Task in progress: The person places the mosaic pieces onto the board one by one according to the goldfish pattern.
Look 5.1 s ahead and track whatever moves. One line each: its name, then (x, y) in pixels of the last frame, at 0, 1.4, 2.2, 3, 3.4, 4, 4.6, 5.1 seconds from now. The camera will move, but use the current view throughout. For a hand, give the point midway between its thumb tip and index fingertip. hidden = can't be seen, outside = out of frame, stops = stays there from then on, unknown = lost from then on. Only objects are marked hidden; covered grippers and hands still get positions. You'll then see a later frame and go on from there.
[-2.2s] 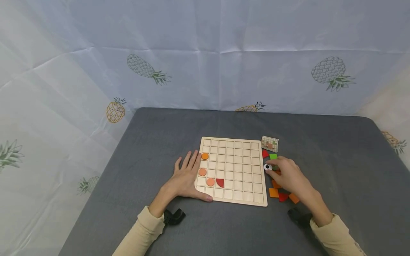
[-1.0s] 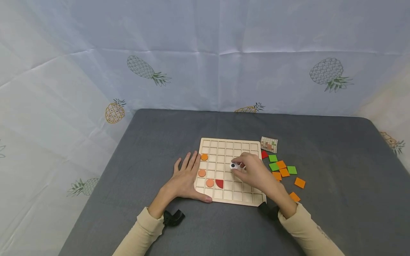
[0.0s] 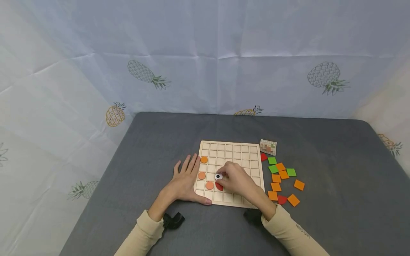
right hand: (216, 180) (216, 180) (218, 179) (218, 180) (220, 178) (239, 170) (275, 173) (294, 182)

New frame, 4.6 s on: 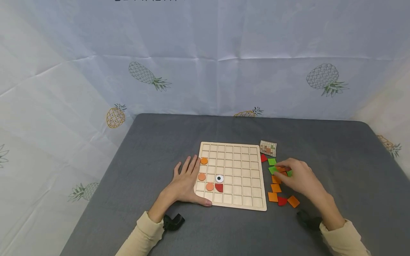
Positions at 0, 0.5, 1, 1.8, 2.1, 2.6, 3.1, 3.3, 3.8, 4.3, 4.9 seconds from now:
orange square tile: (299, 186) (299, 186) (301, 185) (292, 175) (283, 172) (273, 170) (259, 169) (252, 168) (236, 169) (225, 171) (221, 170)
right hand: (275, 174) (295, 183) (300, 188) (291, 179) (282, 176) (271, 175) (257, 173) (249, 171) (234, 172) (222, 174) (217, 172)

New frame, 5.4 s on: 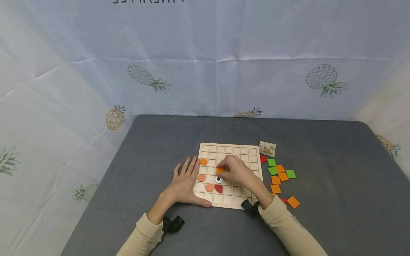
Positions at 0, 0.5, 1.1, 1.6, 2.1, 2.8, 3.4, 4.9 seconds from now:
right hand: (217, 173) (218, 173) (219, 172) (220, 173) (219, 172) (240, 161) (258, 160) (264, 165)

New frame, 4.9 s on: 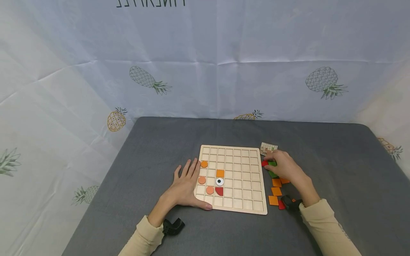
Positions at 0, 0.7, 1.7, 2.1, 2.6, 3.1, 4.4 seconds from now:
red quarter-circle tile: (265, 164) (265, 165) (262, 160) (257, 159) (247, 157) (233, 159) (220, 165)
right hand: (265, 167) (267, 169) (263, 164) (258, 163) (246, 160) (233, 161) (221, 168)

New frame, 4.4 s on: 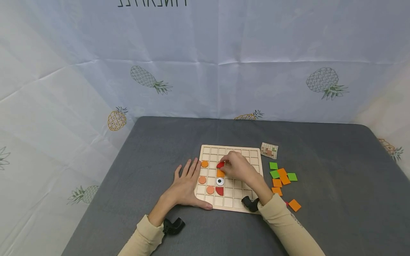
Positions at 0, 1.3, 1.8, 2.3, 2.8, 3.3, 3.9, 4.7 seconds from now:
right hand: (222, 167) (223, 167) (223, 167) (232, 164) (249, 169) (269, 184) (273, 203) (272, 204)

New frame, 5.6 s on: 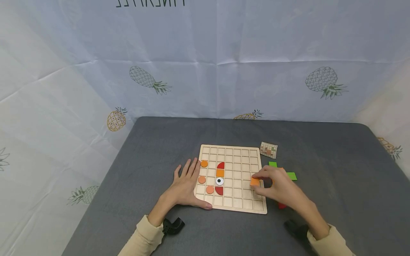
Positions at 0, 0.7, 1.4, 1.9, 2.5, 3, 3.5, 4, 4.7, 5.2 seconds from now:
orange square tile: (255, 182) (237, 172) (229, 172) stops
right hand: (253, 185) (235, 176) (227, 175) (225, 175) (227, 175) (227, 175) (227, 175) (228, 175) (222, 178) (238, 177)

